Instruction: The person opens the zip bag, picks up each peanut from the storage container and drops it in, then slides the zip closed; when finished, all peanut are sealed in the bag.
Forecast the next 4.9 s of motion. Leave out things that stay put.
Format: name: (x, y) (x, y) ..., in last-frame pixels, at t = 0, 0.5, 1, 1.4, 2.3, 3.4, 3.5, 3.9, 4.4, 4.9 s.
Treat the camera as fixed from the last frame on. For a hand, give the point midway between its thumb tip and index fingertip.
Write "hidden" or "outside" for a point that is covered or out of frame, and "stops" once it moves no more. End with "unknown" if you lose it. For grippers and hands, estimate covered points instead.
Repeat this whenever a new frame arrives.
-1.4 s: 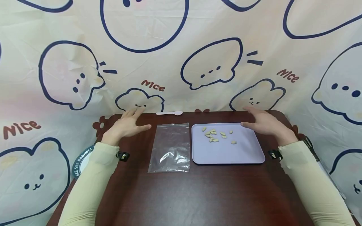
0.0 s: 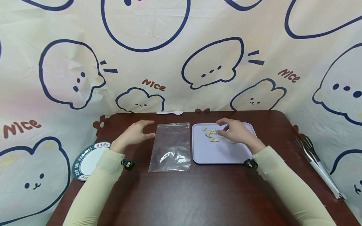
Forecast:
clear plastic zip bag: (171, 147) (171, 147) (171, 147) (171, 147) (171, 147) (170, 148) (169, 149) (166, 151) (164, 149) (165, 148)
left hand: (150, 129) (153, 132) (156, 136) (158, 137) (161, 141) (160, 144) (160, 144) (157, 142) (155, 138) (157, 136)
right hand: (213, 128) (203, 132) (195, 135) (189, 137) (183, 140) (182, 144) (182, 144) (184, 141) (187, 136) (190, 131)

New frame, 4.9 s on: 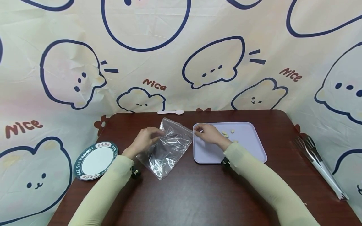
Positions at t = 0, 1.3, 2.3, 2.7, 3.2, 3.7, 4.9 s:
clear plastic zip bag: (166, 148) (170, 148) (171, 144) (170, 144) (170, 143) stops
left hand: (158, 136) (166, 137) (184, 140) (186, 141) (185, 142) (184, 141) (183, 141)
right hand: (191, 131) (189, 134) (187, 136) stops

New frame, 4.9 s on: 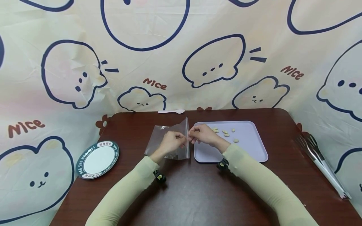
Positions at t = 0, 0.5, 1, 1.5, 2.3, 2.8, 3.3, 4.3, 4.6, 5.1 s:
clear plastic zip bag: (169, 140) (170, 140) (169, 139) (168, 139) (172, 140) (171, 140) (173, 142) (172, 147) (172, 146) (172, 144)
left hand: (183, 140) (184, 140) (184, 139) (183, 139) (169, 135) (162, 133) (168, 134) (175, 135) (177, 135) (176, 132)
right hand: (185, 135) (185, 135) (184, 135) (184, 136) (192, 135) (196, 136) (195, 136) (193, 136) (191, 136) (189, 137)

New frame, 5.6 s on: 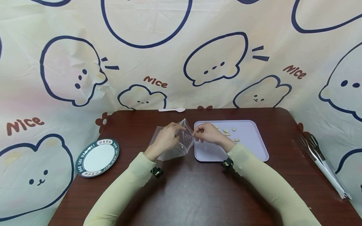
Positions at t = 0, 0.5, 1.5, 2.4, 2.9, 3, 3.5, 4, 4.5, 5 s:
left hand: (177, 134) (183, 135) (178, 136) (186, 137) (188, 136) (188, 136) (186, 133) (186, 130) stops
right hand: (189, 136) (190, 135) (190, 136) (190, 135) (190, 135) (190, 135) (199, 130) (209, 131) (215, 135) (216, 138)

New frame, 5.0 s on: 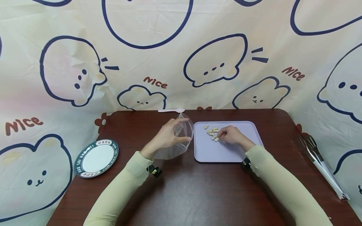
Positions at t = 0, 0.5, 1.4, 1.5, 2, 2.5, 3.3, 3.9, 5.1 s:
peanut in shell: (217, 139) (216, 138) (206, 131) (204, 131) (194, 130) (184, 139) (166, 154) (158, 155) (156, 154)
right hand: (215, 138) (215, 137) (203, 132) (202, 132) (193, 132) (189, 133) (196, 125) (204, 128) (212, 138)

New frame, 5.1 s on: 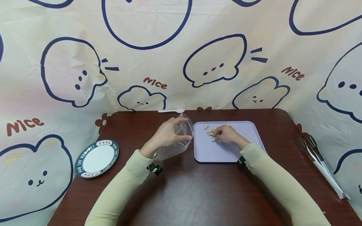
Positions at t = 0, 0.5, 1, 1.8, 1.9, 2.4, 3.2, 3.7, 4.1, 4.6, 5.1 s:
peanut in shell: (214, 139) (213, 138) (206, 132) (195, 128) (193, 128) hidden hidden hidden hidden hidden hidden
right hand: (212, 138) (211, 138) (204, 133) (192, 129) (191, 130) (189, 131) (203, 129) (208, 133) stops

